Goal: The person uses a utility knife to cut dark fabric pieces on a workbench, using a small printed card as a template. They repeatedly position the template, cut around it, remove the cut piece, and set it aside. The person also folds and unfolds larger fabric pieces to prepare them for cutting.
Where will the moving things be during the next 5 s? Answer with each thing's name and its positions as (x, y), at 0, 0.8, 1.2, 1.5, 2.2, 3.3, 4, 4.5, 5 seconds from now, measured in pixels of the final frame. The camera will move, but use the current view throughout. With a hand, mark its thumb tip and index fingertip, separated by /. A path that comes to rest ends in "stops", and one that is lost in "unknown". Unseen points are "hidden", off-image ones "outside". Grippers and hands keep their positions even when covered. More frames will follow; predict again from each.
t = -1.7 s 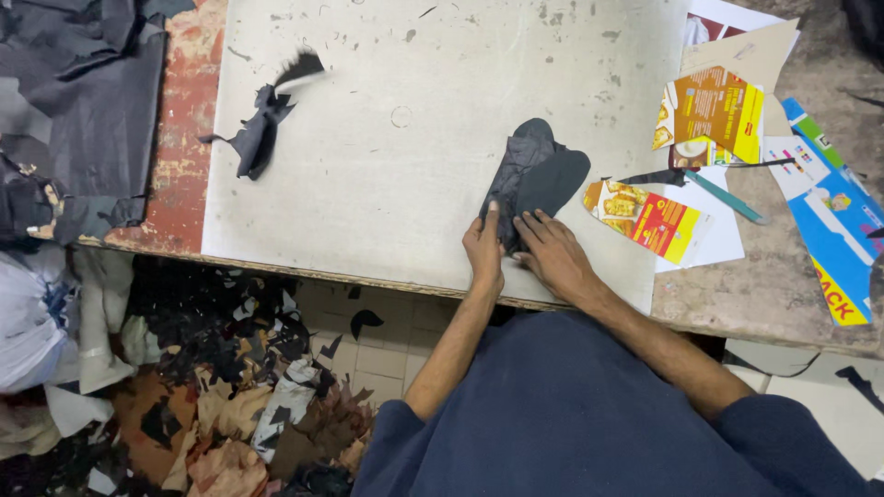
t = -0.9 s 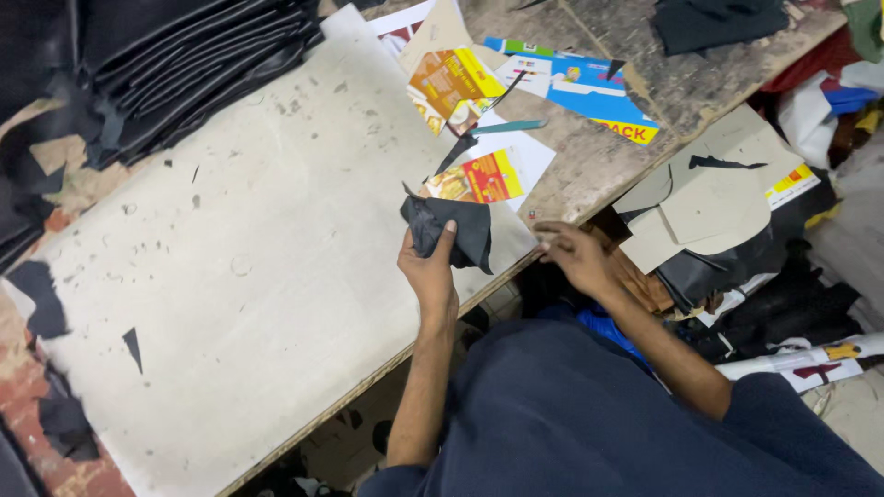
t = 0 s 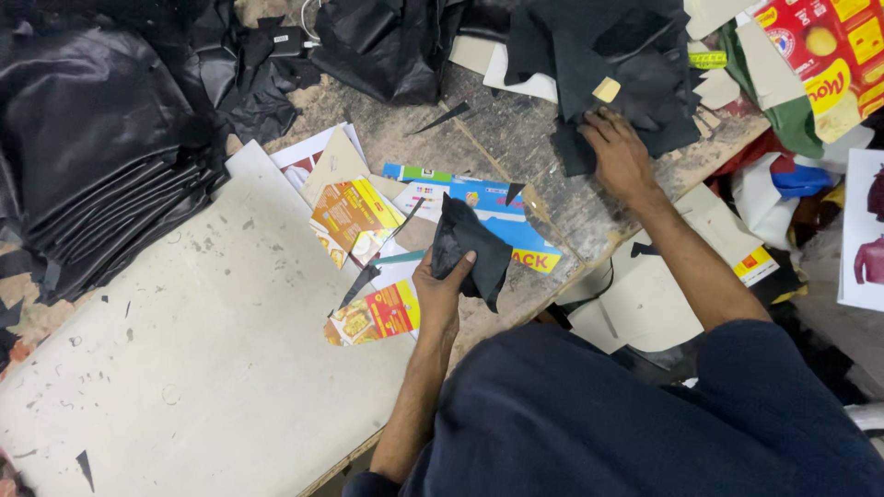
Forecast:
stack of small black cut leather pieces: (471, 248) (636, 76) (625, 45) (636, 48) (636, 48) (636, 48) (636, 48) hidden hidden
small pale yellow block: (606, 90) (711, 100) (623, 78) (619, 74) (619, 74) (619, 74) (619, 74) (619, 74) hidden
small red and yellow card template: (376, 315) (376, 315) (376, 315) (376, 315) (377, 311) (631, 277) stops
teal utility knife: (398, 258) (398, 258) (398, 258) (398, 258) (398, 258) (398, 258) (474, 247) (470, 253) (466, 260)
long thin black leather scrap: (362, 282) (362, 282) (362, 282) (362, 282) (362, 282) (362, 282) (362, 282) (414, 255) (461, 249)
left hand: (474, 255)/(463, 239) (621, 85)/(593, 79) (623, 104)/(594, 89) (559, 200)/(533, 162) (373, 376)/(362, 364) (120, 477)/(106, 479) (132, 434)/(91, 463) (473, 362)/(476, 317) (292, 446)/(257, 464)
right hand: (601, 138)/(586, 124) (700, 100)/(705, 96) (623, 80)/(639, 71) (637, 79)/(655, 57) (418, 327)/(387, 296) (485, 318)/(473, 300) (490, 253)/(488, 234) (380, 184)/(367, 154) (400, 370)/(362, 331)

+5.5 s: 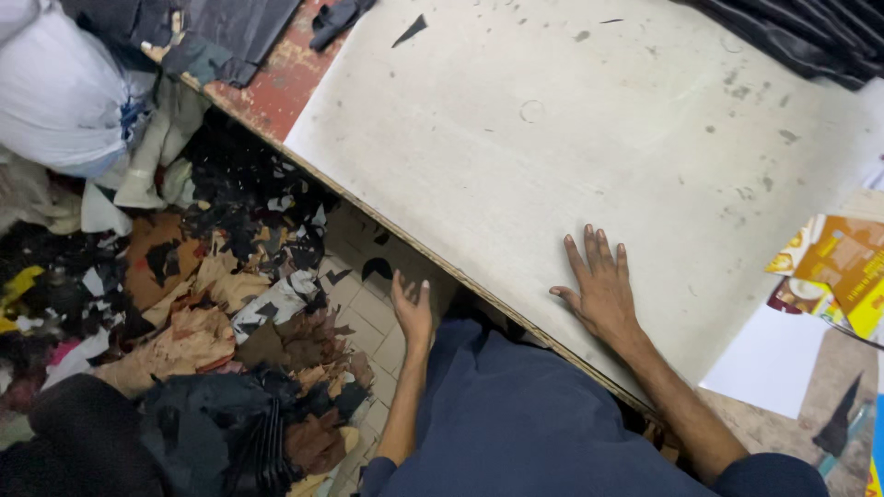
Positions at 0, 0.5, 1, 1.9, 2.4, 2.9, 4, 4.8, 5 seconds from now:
crumpled dark leather offcut: (336, 19) (336, 19) outside hidden hidden hidden hidden hidden hidden
small folded dark leather piece with grey underside: (235, 25) (235, 25) (235, 25) (273, 77) (270, 184) (422, 128) (464, 137) (389, 79) outside
left hand: (422, 283)/(396, 270) (340, 119)/(312, 92) (336, 81)/(323, 44) (272, 177)/(238, 118) (214, 211)/(221, 190) (332, 55)/(300, 21) (316, 157)/(309, 140) (261, 88)/(265, 83) (251, 92)/(254, 84)
right hand: (552, 289)/(570, 236) (420, 120)/(421, 72) (330, 67)/(328, 59) (309, 148)/(282, 136) (334, 219)/(330, 213) unknown

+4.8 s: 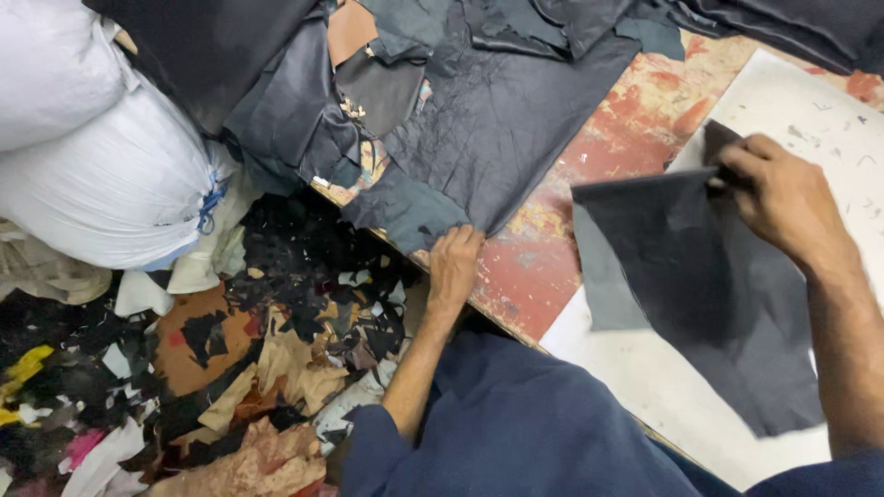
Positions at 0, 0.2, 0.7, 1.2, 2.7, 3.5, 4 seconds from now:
small folded dark leather piece with grey underside: (704, 283) (649, 87) (475, 119) (478, 92) (465, 145) stops
long ragged dark leather piece: (518, 124) (518, 124) (518, 124) (489, 181) (615, 220) (619, 220) (660, 222)
folded dark leather hide: hidden hidden hidden hidden (647, 150) (596, 201) (567, 230)
left hand: (475, 243)/(479, 237) (466, 251)/(472, 242) (421, 203)/(424, 200) (479, 147)/(487, 127) (466, 209)/(483, 186) (535, 335)/(569, 323) (533, 334)/(546, 311)
right hand: (731, 186)/(728, 168) (714, 84)/(726, 70) (545, 200)/(524, 166) (512, 173)/(545, 145) (593, 285)/(624, 257) (598, 295)/(615, 266) (696, 209)/(750, 170)

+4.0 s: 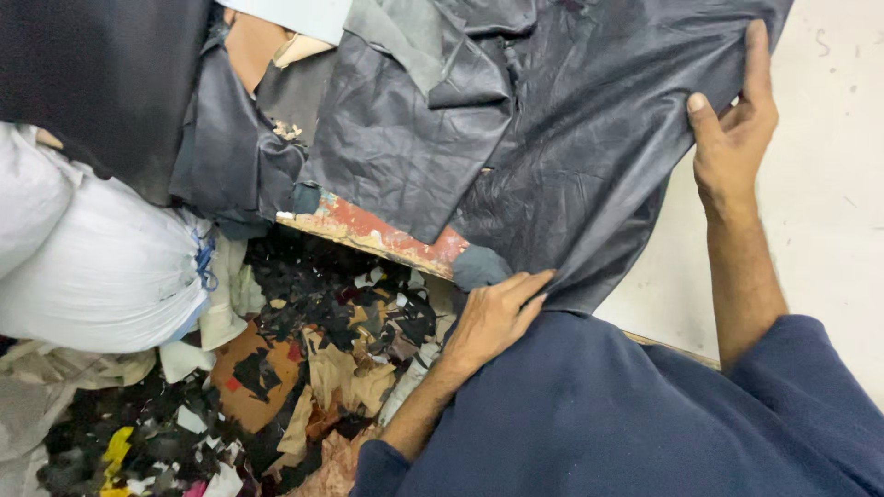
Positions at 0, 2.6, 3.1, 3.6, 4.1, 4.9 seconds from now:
long ragged dark leather piece: (628, 152) outside outside (860, 331) (849, 339) outside
left hand: (542, 295)/(547, 268) (721, 257)/(688, 278) (670, 273)/(654, 266) (659, 259)/(633, 260) (642, 283)/(619, 285) (860, 330)/outside
right hand: (676, 108)/(725, 43) outside (861, 367)/outside (817, 415)/(848, 414) (758, 439)/(766, 416) (881, 428)/outside

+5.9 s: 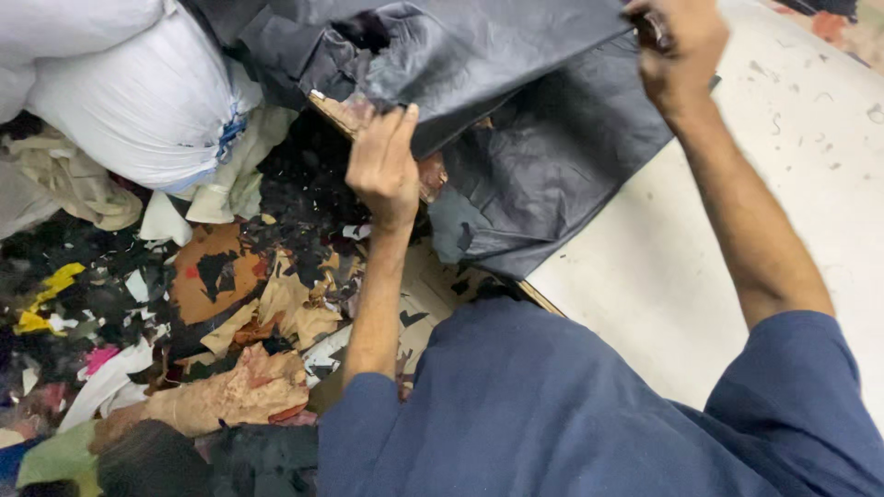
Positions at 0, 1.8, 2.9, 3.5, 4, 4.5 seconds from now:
long ragged dark leather piece: (483, 48) (373, 94) stops
wide folded dark leather hide with jagged edges: hidden outside (717, 218) (717, 297) (715, 299) (722, 302)
left hand: (401, 132)/(407, 115) (570, 230)/(601, 191) (569, 217)/(579, 195) (576, 334)/(581, 321) (563, 329)/(569, 314) (609, 355)/(605, 321)
right hand: (651, 34)/(641, 15) outside (686, 345)/(696, 310) (752, 439)/(739, 405) (763, 448)/(745, 415) (774, 440)/(766, 425)

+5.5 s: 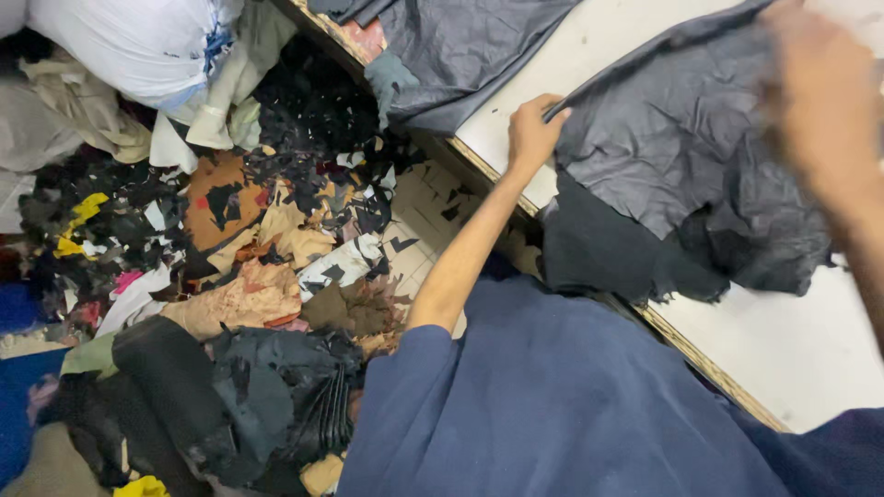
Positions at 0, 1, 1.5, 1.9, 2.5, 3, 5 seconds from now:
wide folded dark leather hide with jagged edges: (684, 152) (718, 152) (718, 149) (727, 158) outside outside outside
left hand: (569, 108)/(563, 97) (544, 113)/(538, 112) (566, 123)/(554, 107) (575, 161)/(594, 137) outside (454, 117)/(467, 95) unknown
right hand: (724, 108)/(762, 24) (670, 261)/(673, 257) (673, 243)/(692, 221) (703, 52)/(714, 27) outside outside outside

